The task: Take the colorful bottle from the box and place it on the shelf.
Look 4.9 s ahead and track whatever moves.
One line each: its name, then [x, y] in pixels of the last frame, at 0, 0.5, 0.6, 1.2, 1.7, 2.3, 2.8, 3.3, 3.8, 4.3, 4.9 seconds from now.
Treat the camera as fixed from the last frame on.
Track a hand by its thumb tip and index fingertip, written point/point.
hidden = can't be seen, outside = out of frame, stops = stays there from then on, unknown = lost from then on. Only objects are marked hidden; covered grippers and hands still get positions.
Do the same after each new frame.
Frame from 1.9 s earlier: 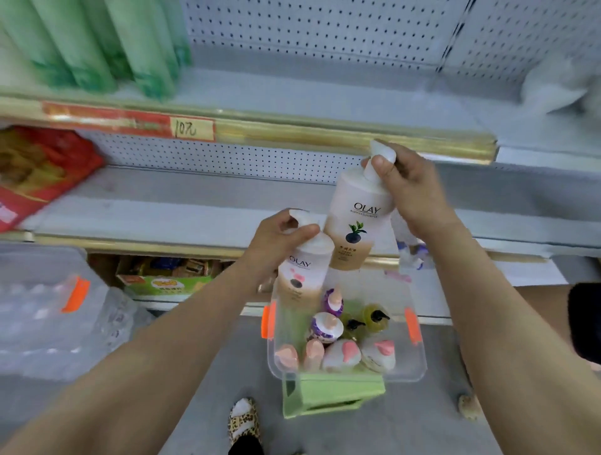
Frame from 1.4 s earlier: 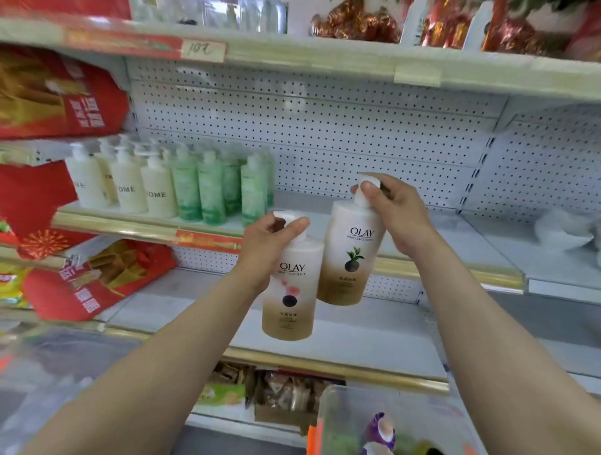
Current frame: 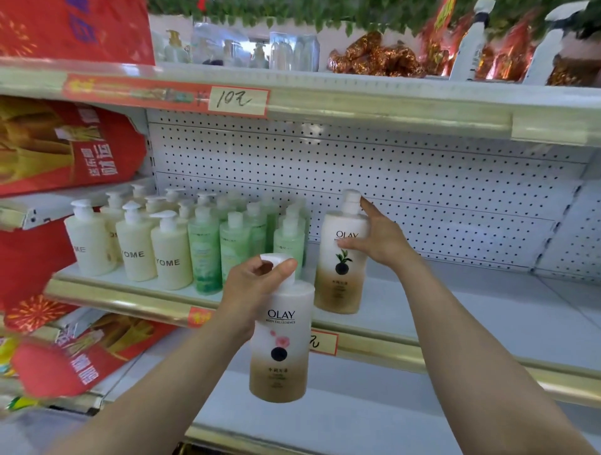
Olay bottle with green leaf design: [342, 258] [334, 247] [334, 247] [337, 234] [340, 224] stops
Olay bottle with pink flower design: [281, 335] [285, 328] [288, 324] [335, 270] [333, 267] [330, 265] stops
left hand: [294, 262]/[287, 269] [297, 257]/[292, 258] [302, 250]/[296, 253] [359, 188]/[344, 198] [308, 251]/[302, 234] [309, 257]/[301, 233] [325, 236]/[307, 206] [490, 312]/[451, 282] outside outside outside
right hand: [337, 243]/[359, 196] [330, 237]/[349, 193] [331, 237]/[354, 194] [330, 252]/[344, 219] [332, 253]/[344, 224] [328, 250]/[341, 219] [376, 243]/[397, 212] [545, 322]/[541, 285] outside/[546, 452] outside outside

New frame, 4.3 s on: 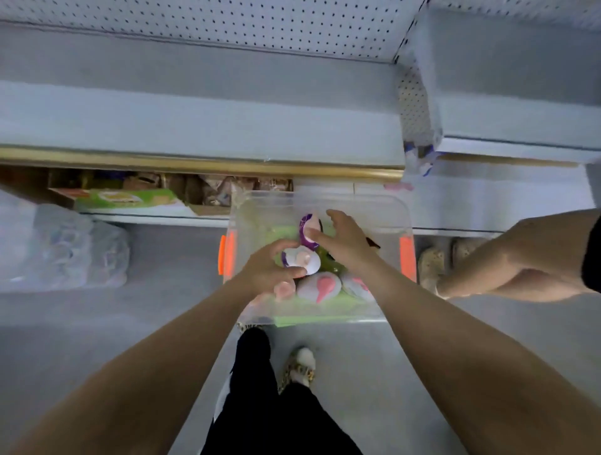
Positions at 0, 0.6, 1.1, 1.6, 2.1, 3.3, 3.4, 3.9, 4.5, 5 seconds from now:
magenta Lux bottle: [309, 230] [308, 225] [324, 210] [408, 144] hidden hidden hidden hidden hidden hidden
white and purple Lux bottle: [301, 260] [303, 262] [298, 246] [273, 228] [53, 14] outside outside hidden hidden hidden
left hand: [307, 274]/[301, 250] [306, 271]/[311, 250] [302, 241]/[305, 223] [266, 115]/[268, 101] unknown
right hand: [306, 231]/[326, 212] [298, 235]/[310, 219] [329, 199]/[328, 189] outside unknown

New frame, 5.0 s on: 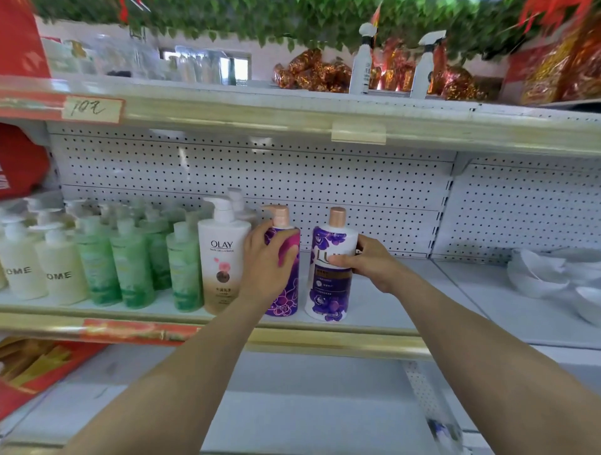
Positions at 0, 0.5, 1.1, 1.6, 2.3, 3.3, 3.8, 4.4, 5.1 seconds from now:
white and purple Lux bottle: [332, 270] [329, 269] [330, 256] stops
Dove bottle with pink pump: outside outside outside outside outside outside outside outside [410, 285]
Dove bottle with pink pump: outside outside outside outside outside outside outside outside [407, 386]
left hand: [293, 245]/[294, 230] [292, 249]/[294, 231] [353, 245]/[318, 215] [416, 363]/[370, 343] outside outside outside [468, 454]/[459, 442] [396, 308]/[396, 301]
right hand: [328, 262]/[333, 245] [327, 261]/[332, 246] [394, 249]/[401, 212] [461, 360]/[450, 321] outside outside outside [504, 416]/[500, 409] [410, 239]/[399, 233]

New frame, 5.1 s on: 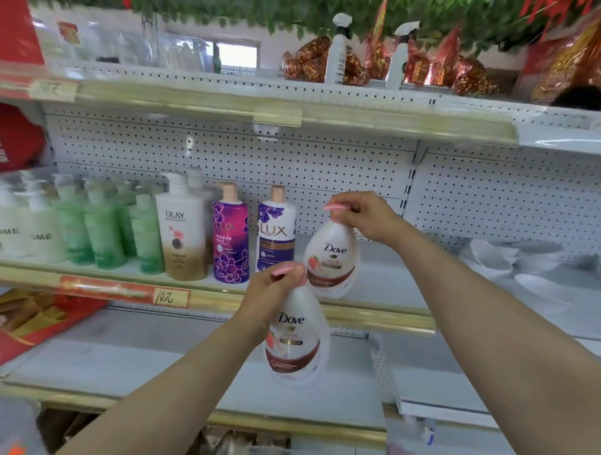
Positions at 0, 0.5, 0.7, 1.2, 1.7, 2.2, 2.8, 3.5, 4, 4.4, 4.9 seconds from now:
Dove bottle with pink pump: [332, 256] [317, 256] [318, 251] [315, 245] [314, 221] [314, 221] [314, 221] [314, 221] hidden hidden hidden
Dove bottle with pink pump: [296, 331] [272, 315] [269, 315] [272, 305] [304, 271] [320, 260] [317, 255] stops
left hand: [305, 271]/[307, 266] [284, 260]/[285, 253] [280, 263]/[281, 257] [284, 251]/[286, 245] [321, 208]/[324, 205] [297, 224]/[288, 201] [295, 232]/[285, 203] [303, 231]/[287, 201] [340, 276]/[315, 256] [337, 403]/[311, 379] outside
right hand: [334, 215]/[326, 209] [310, 255]/[309, 207] [314, 253]/[312, 208] [305, 229]/[326, 188] [295, 270]/[300, 244] [314, 260]/[325, 240] [316, 256]/[324, 233] [342, 231]/[358, 209] [378, 274]/[387, 251] [375, 386]/[382, 363] outside

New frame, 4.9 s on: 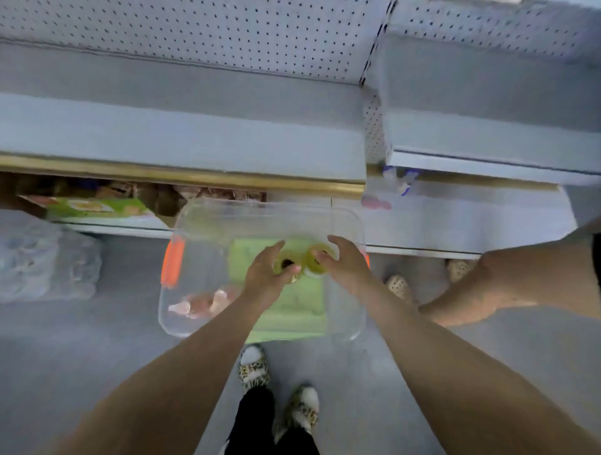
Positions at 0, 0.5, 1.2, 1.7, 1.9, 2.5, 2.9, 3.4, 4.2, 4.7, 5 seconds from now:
yellow bottle with black pump: [318, 259] [316, 258] [314, 257] [313, 267] [319, 265] [360, 210] outside outside outside outside outside
yellow bottle with black pump: [288, 266] [287, 265] [283, 263] [275, 275] [267, 268] [259, 212] [223, 5] outside outside outside outside
left hand: [299, 265]/[283, 241] [291, 270]/[289, 254] [292, 266]/[293, 254] [282, 241]/[285, 245] [269, 225]/[273, 230] [254, 92]/[268, 129] outside outside outside unknown
right hand: [315, 252]/[329, 239] [307, 263]/[319, 247] [307, 256]/[310, 246] [312, 250]/[315, 247] [323, 231]/[323, 239] [363, 129]/[365, 154] unknown

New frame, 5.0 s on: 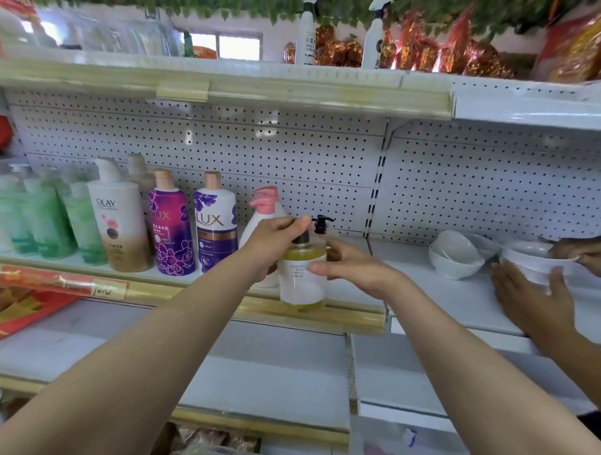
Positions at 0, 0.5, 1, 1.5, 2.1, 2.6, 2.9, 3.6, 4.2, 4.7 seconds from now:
yellow bottle with black pump: [302, 272] [317, 258] [317, 267] [315, 263] [308, 262] [308, 262] [308, 262] hidden hidden hidden
left hand: [310, 215]/[316, 226] [290, 207]/[286, 206] [286, 245]/[275, 216] [286, 249]/[275, 215] [274, 253]/[265, 219] [203, 292]/[195, 255] [182, 356]/[177, 323] outside outside outside
right hand: [306, 265]/[306, 239] [308, 259]/[315, 245] [308, 271]/[323, 245] [306, 271]/[322, 244] [305, 259]/[336, 231] [246, 292]/[276, 252] [231, 355]/[267, 315] outside outside outside

